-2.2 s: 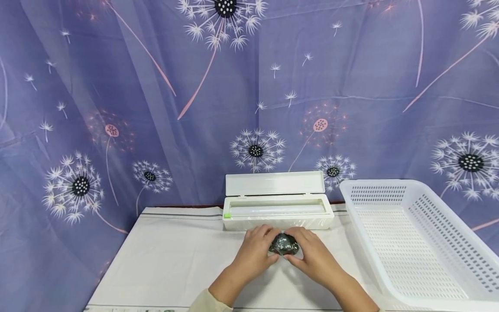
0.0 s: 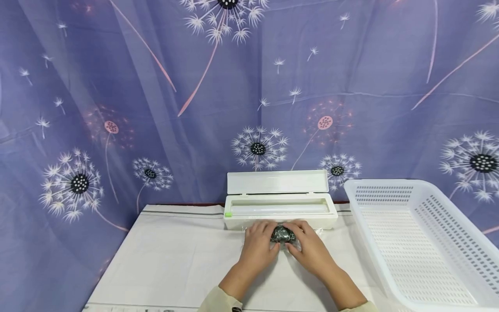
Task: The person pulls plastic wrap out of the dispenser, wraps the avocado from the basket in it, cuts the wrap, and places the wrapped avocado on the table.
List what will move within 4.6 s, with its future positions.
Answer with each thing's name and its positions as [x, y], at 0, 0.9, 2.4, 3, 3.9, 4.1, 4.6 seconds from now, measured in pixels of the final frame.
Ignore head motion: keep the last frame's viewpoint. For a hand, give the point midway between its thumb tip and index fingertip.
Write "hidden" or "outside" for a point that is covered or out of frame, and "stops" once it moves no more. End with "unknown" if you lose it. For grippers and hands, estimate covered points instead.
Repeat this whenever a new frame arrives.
clear plastic wrap sheet: [282, 223] [257, 241] [307, 240] stops
left hand: [281, 234] [243, 208] [234, 208] stops
right hand: [288, 235] [285, 236] [261, 229] [241, 223] [234, 218] stops

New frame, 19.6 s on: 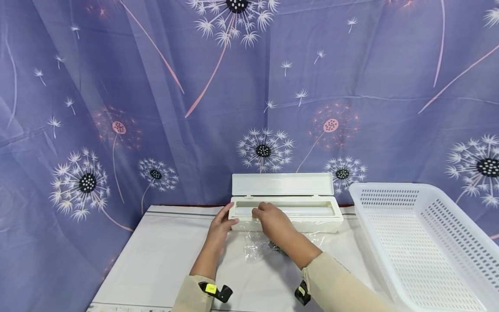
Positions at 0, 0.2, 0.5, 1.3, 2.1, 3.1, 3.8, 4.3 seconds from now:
right hand: [261, 218] [263, 218] [264, 217] [266, 218] [269, 218] [272, 218] stops

